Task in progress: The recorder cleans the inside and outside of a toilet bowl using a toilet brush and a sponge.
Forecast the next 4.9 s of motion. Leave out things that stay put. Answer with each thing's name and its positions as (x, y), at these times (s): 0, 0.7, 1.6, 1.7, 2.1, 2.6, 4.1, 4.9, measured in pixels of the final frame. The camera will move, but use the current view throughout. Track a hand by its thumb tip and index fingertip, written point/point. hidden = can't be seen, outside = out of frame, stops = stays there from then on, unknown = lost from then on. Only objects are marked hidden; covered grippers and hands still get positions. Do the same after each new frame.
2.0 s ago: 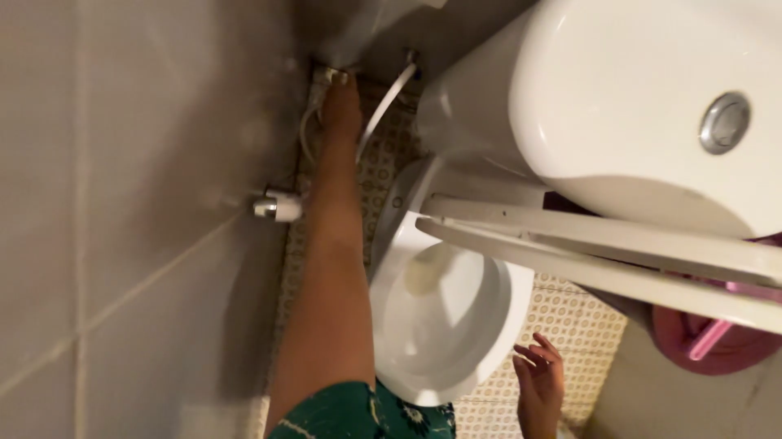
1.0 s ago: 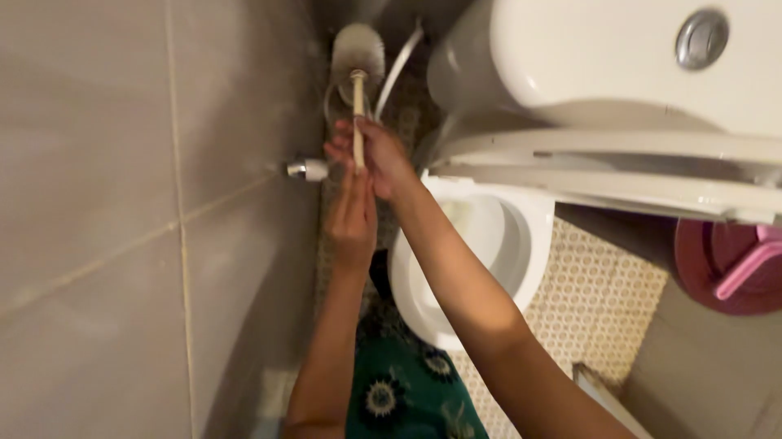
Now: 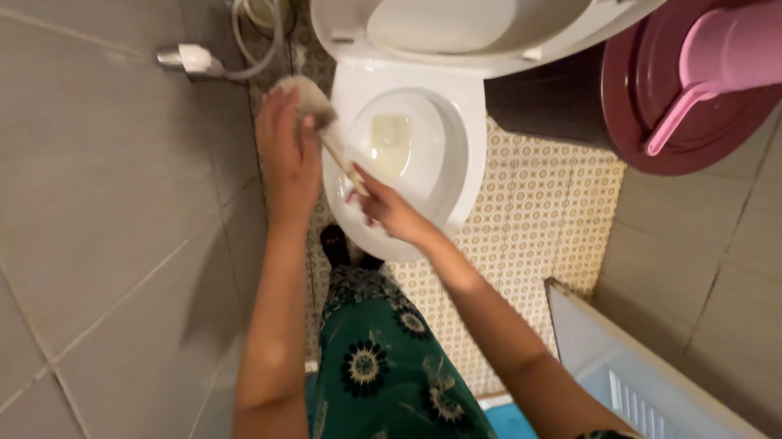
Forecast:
cream toilet brush: (332, 146) (400, 145) (384, 177) (386, 188) (383, 171) (447, 146) (399, 142) (374, 168)
left hand: (312, 120)/(299, 91) (351, 165)/(334, 131) (350, 164)/(334, 133) (351, 161)/(334, 131) (348, 164)/(333, 136) (346, 161)/(331, 134) (343, 157)/(328, 131) (350, 156)/(341, 125)
right hand: (361, 198)/(353, 161) (409, 168)/(406, 159) (386, 201)/(389, 190) (389, 215)/(393, 200) (387, 203)/(390, 187) (471, 189)/(467, 167) (407, 157)/(407, 164) (381, 196)/(381, 194)

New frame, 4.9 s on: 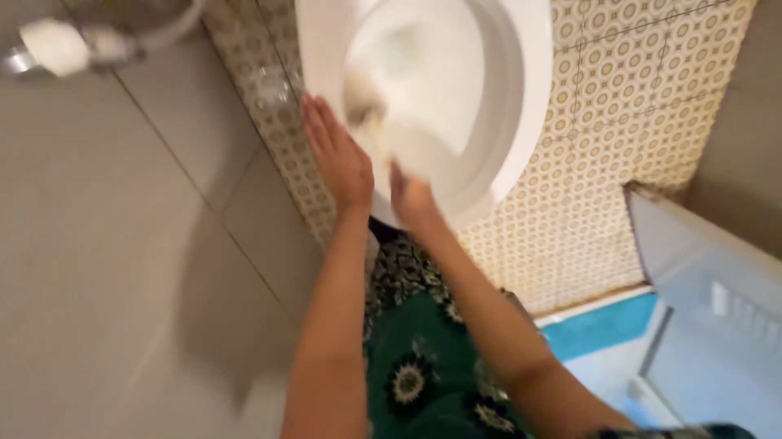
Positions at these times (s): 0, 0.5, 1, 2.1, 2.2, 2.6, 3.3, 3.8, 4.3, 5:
cream toilet brush: (378, 132) (370, 98) (415, 115) (404, 145) (399, 186) (399, 68) (405, 92) (394, 74) (405, 83) (406, 76)
left hand: (343, 132)/(321, 97) (338, 131)/(314, 99) (336, 132)/(313, 98) (334, 136)/(309, 105) stops
right hand: (392, 168)/(393, 161) (387, 149)/(384, 130) (435, 148)/(425, 135) (436, 187)/(426, 170) (436, 210)/(424, 193) (416, 101)/(416, 98) (415, 111)/(415, 98) (409, 101)/(406, 99) (423, 110)/(421, 85) (436, 108)/(429, 94)

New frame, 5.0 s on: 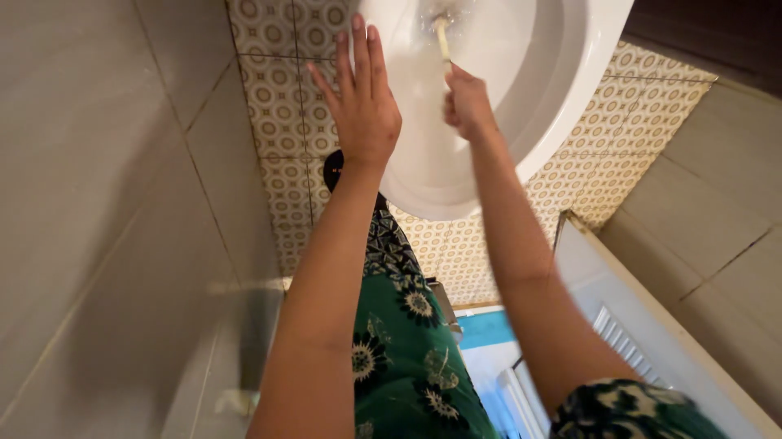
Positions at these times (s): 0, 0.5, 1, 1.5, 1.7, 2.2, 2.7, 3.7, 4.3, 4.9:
cream toilet brush: (442, 39) (442, 70) (434, 100) (449, 43) (493, 49) (512, 76) (455, 34) (431, 48) (447, 21) (508, 166)
left hand: (373, 79)/(366, 31) (375, 78)/(374, 32) (379, 73)/(377, 27) (377, 76)/(374, 27) (375, 69)/(372, 18) (372, 67)/(370, 19) (375, 67)/(371, 22) (386, 68)/(384, 15) (393, 52)/outside (392, 45)/outside
right hand: (460, 84)/(458, 67) (444, 100)/(438, 107) (426, 130)/(423, 122) (466, 89)/(461, 69) (525, 96)/(517, 63) (538, 130)/(534, 97) (540, 66)/(523, 29) (448, 114)/(438, 106) (444, 119)/(437, 108) (543, 186)/(543, 174)

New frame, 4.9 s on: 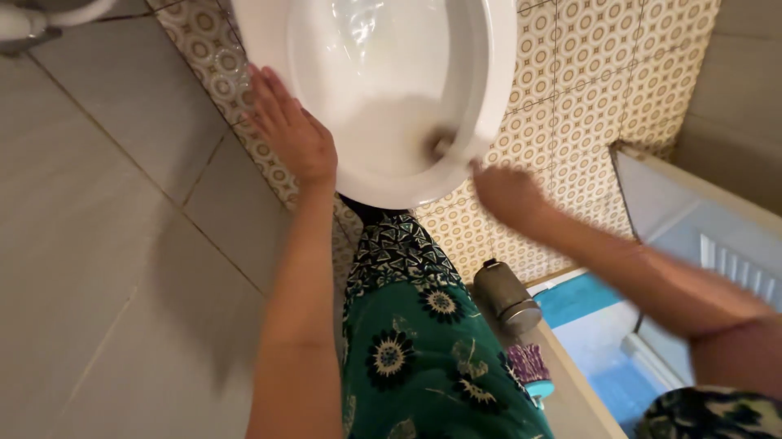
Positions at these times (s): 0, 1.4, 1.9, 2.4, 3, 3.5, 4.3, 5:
cream toilet brush: (452, 152) (367, 49) (438, 156) (370, 66) (370, 81) (360, 62) (366, 72) (372, 82)
left hand: (292, 103)/(263, 69) (296, 109)/(266, 75) (291, 114)/(259, 77) (296, 118)/(264, 80) (299, 120)/(266, 80) (307, 117)/(278, 81) (304, 108)/(280, 74) (296, 115)/(263, 78)
right hand: (489, 160)/(489, 147) (382, 73)/(379, 64) (473, 191)/(457, 161) (394, 104)/(391, 87) (389, 117)/(385, 102) (370, 84)/(369, 95) (502, 50)/(480, 18) (396, 108)/(396, 114)

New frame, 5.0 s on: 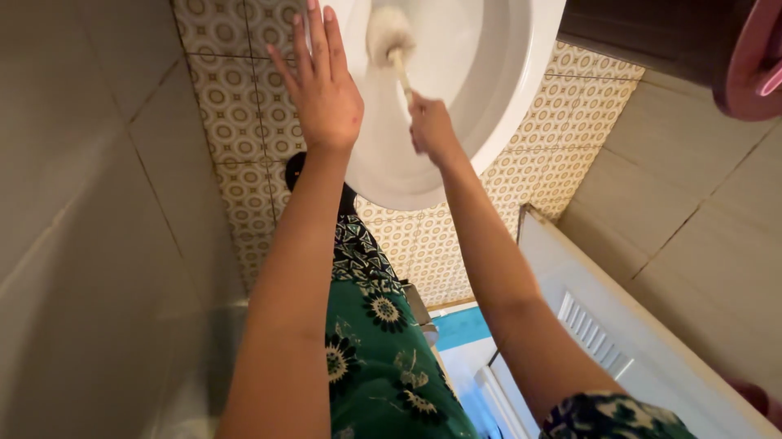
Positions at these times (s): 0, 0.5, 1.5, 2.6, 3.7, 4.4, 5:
cream toilet brush: (400, 68) (394, 37) (422, 133) (434, 149) (423, 99) outside outside
left hand: (334, 67)/(323, 12) (330, 70)/(320, 13) (325, 87)/(333, 24) (329, 75)/(329, 21) (313, 49)/(312, 8) (303, 50)/(303, 5) (296, 42)/outside
right hand: (414, 103)/(410, 108) (410, 76)/(409, 60) (436, 170)/(432, 157) (454, 176)/(446, 160) (465, 162)/(450, 144) outside outside

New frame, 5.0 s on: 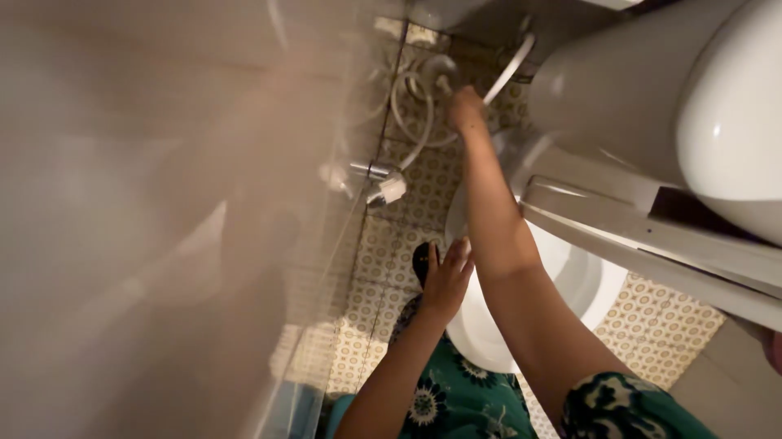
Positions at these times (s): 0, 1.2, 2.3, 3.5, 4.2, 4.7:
dark green scouring sponge: hidden hidden hidden outside (517, 315) (626, 183)
left hand: (464, 271)/(472, 250) (441, 255)/(445, 234) outside unknown
right hand: (450, 108)/(454, 102) (432, 186)/(427, 177) (442, 250)/(461, 221) outside/(419, 426) (716, 180)/(711, 155) (611, 209)/(602, 185)

